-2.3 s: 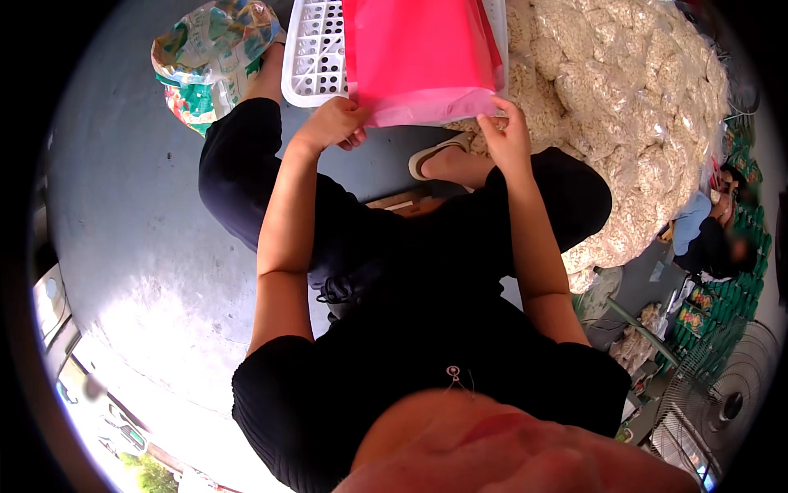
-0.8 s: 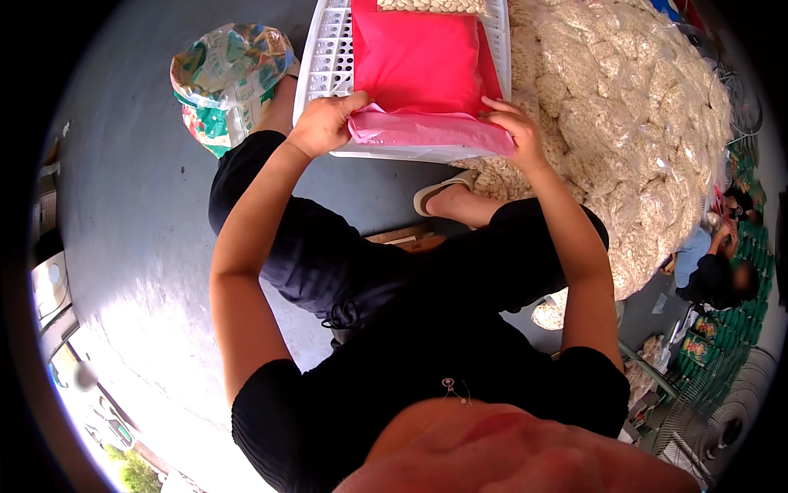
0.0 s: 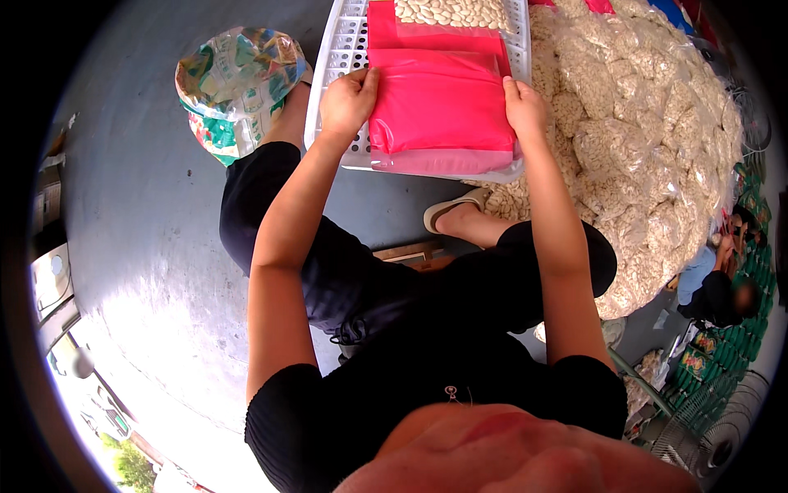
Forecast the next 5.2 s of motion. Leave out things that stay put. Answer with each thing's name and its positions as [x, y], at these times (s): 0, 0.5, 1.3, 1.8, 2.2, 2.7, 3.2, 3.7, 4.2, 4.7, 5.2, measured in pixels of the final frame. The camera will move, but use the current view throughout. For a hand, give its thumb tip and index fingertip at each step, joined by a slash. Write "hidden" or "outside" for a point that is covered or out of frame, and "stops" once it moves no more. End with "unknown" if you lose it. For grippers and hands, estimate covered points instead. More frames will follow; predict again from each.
pink plastic mailer bag: hidden hidden [449, 99] [449, 99] [448, 97] [436, 67] [475, 69] [456, 86] [435, 80] [452, 51] [439, 109]
clear bag of pumpkin seeds: hidden hidden hidden [583, 136] [647, 138] [475, 131] [447, 132] [451, 161] hidden hidden hidden
left hand: [381, 73]/[378, 82] [393, 84]/[379, 95] [423, 133]/[406, 127] [429, 152]/[426, 129] [430, 136]/[430, 134] [427, 109]/[425, 93] [452, 68]/[442, 64] [415, 136]/[391, 110] [388, 136]/[380, 117] [389, 46]/[383, 25] [375, 161]/[370, 130]
right hand: [507, 75]/[507, 88] [428, 81]/[439, 50] [522, 148]/[540, 151] [591, 142]/[594, 133] [682, 158]/[655, 117] [488, 141]/[496, 124] [478, 131]/[475, 107] [445, 166]/[478, 124] [439, 87]/[454, 64] [508, 64]/[509, 61] [495, 161]/[490, 161]

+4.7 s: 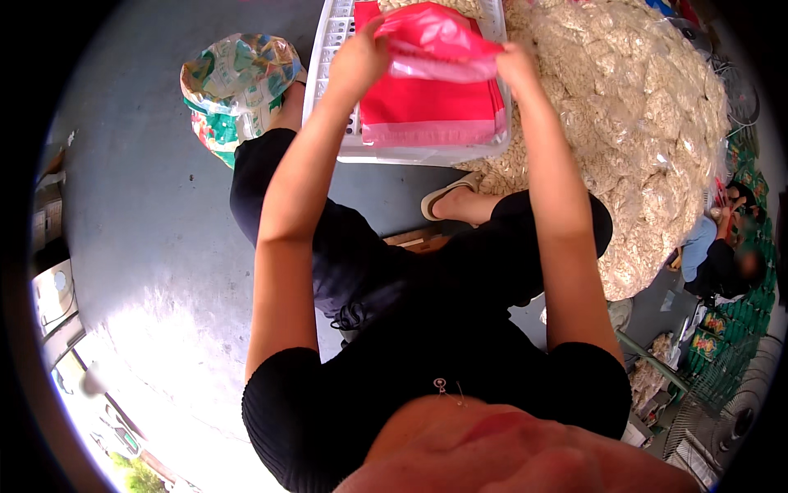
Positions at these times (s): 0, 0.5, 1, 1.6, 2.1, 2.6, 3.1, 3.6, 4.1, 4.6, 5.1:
pink plastic mailer bag: [437, 39] [428, 88] [424, 97] [422, 100] [425, 97] [426, 89] [439, 97] [435, 81] [436, 81] [437, 80] hidden
left hand: [379, 35]/[373, 18] [371, 138]/[366, 111] [484, 161]/[492, 150] [479, 164]/[489, 152] [255, 120]/[250, 125] [357, 127]/[369, 122] [379, 143]/[390, 127] [386, 138]/[387, 122] [380, 49]/[369, 68] [372, 69]/[360, 80] [400, 68]/[370, 76]
right hand: [490, 48]/[492, 46] [484, 134]/[480, 136] [487, 168]/[490, 165] [487, 172]/[491, 167] [502, 173]/[504, 153] [483, 140]/[463, 125] [504, 140]/[494, 130] [509, 115]/[500, 114] [494, 49]/[495, 62] [422, 67]/[429, 36] outside

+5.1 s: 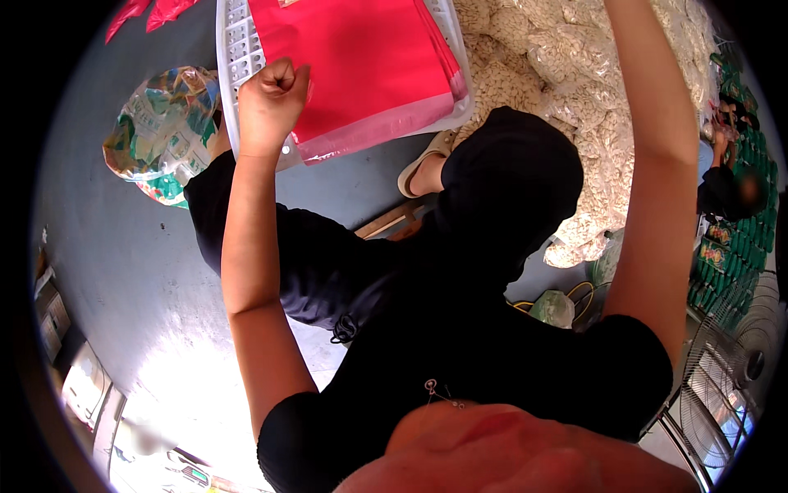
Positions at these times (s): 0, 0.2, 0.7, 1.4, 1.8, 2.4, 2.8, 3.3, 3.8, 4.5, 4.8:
pink plastic mailer bag: [357, 64] [357, 64] [357, 64] [352, 53] [346, 33] [349, 22] [381, 38] [395, 68] [366, 81] [364, 74] [368, 75]
clear bag of pumpkin seeds: hidden hidden hidden [652, 72] [410, 118] [432, 134] [427, 122] hidden hidden hidden hidden
left hand: [311, 67]/[278, 93] [337, 71]/[307, 90] [362, 111]/[353, 88] [366, 100]/[362, 95] [360, 73]/[365, 64] [401, 113]/[410, 92] [349, 142]/[335, 146] [398, 195]/[388, 194] [341, 189]/[323, 214] [459, 130]/[462, 122] [438, 139]/[444, 125]
right hand: outside [515, 105]/[530, 114] [508, 123]/[512, 122] [684, 104]/[657, 65] [416, 124]/[423, 98] [400, 94]/[397, 84] [428, 76]/[418, 70] [355, 47]/[357, 34] [426, 141]/[439, 106] [464, 130]/[466, 125] [465, 132]/[466, 128]

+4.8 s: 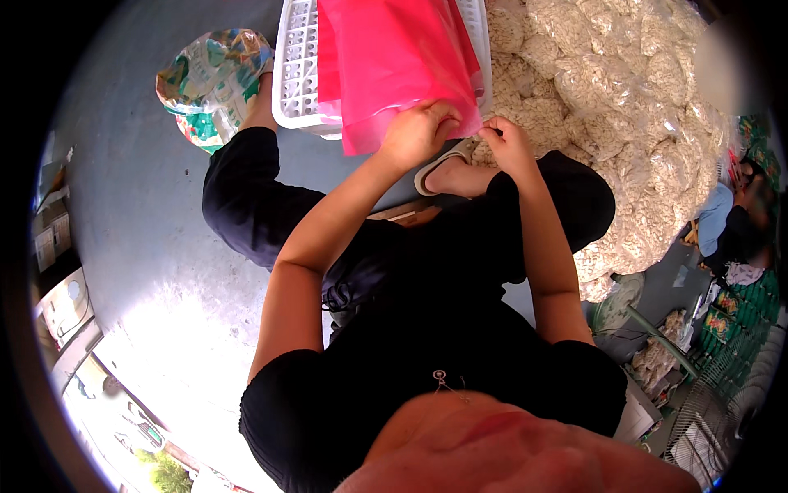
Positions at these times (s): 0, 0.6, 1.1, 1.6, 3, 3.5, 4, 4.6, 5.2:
pink plastic mailer bag: [400, 64] [403, 68] [398, 60] [396, 51] [389, 28] hidden hidden hidden hidden
left hand: [452, 128]/[460, 115] [324, 111]/[325, 119] [312, 91]/[319, 76] [337, 103]/[351, 85] [341, 32]/[331, 50] outside/[283, 10] [212, 36]/[219, 35] [203, 47]/[203, 42] [378, 96]/[387, 66]
right hand: [480, 130]/[482, 128] [488, 132]/[492, 130] [487, 103]/[463, 72] [474, 95]/[459, 84] [374, 16]/outside unknown

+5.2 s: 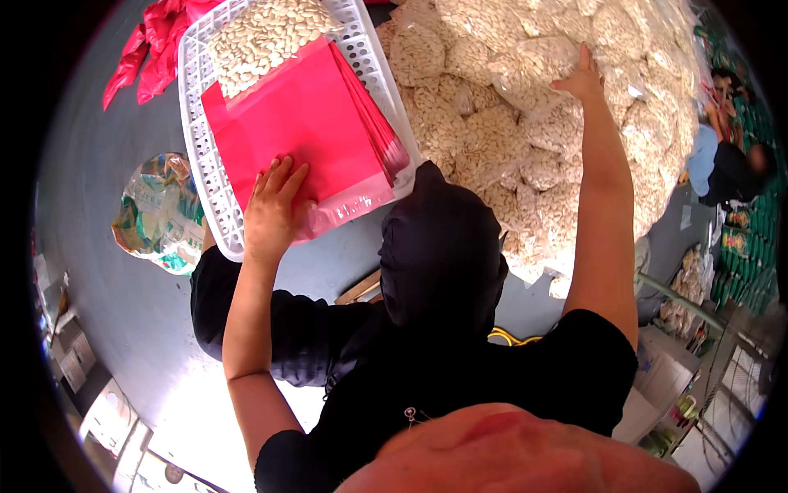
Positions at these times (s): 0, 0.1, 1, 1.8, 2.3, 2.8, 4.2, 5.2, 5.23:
pink plastic mailer bag: [308, 142] [308, 142] [299, 142] [270, 147] [322, 125] [312, 128] [317, 158] [306, 167] [306, 163]
clear bag of pumpkin seeds: [539, 74] [539, 74] [423, 168] [379, 186] [363, 192] hidden hidden hidden hidden
left hand: [308, 197]/[304, 164] [312, 196]/[306, 163] [315, 181]/[316, 177] [311, 196]/[282, 180] [325, 221]/[322, 215] [329, 243]/[325, 245] [361, 243]/[359, 240] [230, 196]/[245, 194] [229, 191]/[245, 191]
right hand: [557, 80]/[588, 43] [552, 73]/[583, 42] [449, 186]/[401, 181] [362, 173]/[359, 165] [372, 174]/[363, 167] [302, 87]/[288, 79] [421, 190]/[423, 186] [358, 94]/[360, 101] [353, 89]/[358, 97]

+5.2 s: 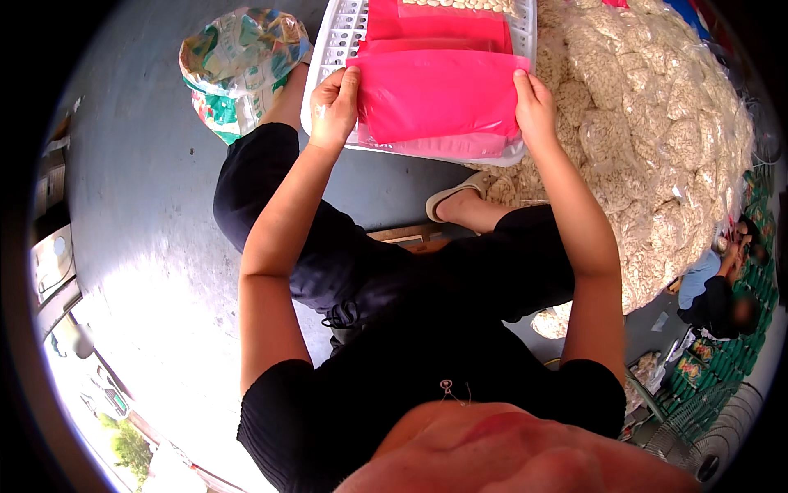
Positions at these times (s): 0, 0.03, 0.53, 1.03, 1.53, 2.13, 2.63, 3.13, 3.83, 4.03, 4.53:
pink plastic mailer bag: hidden hidden hidden [450, 78] [450, 78] [438, 80] [447, 49] [456, 45] [468, 78] [456, 82] [446, 108]
clear bag of pumpkin seeds: hidden hidden hidden hidden hidden [607, 141] [485, 139] [479, 160] hidden hidden hidden
left hand: [356, 74]/[366, 82] [356, 70]/[365, 81] [385, 76]/[370, 83] [405, 97]/[396, 89] [434, 131]/[440, 106] [435, 120]/[434, 115] [441, 66]/[438, 58] [461, 101]/[481, 76] [430, 156]/[416, 161] [420, 163]/[407, 164] [372, 166]/[350, 176]
right hand: [514, 72]/[504, 78] [511, 67]/[503, 75] [437, 51]/[456, 33] [646, 44]/[670, 42] [621, 136]/[629, 132] [633, 172]/[620, 139] [477, 163]/[487, 141] [483, 129]/[475, 107] [478, 103]/[478, 88] [466, 49]/[465, 37] [511, 145]/[526, 137]

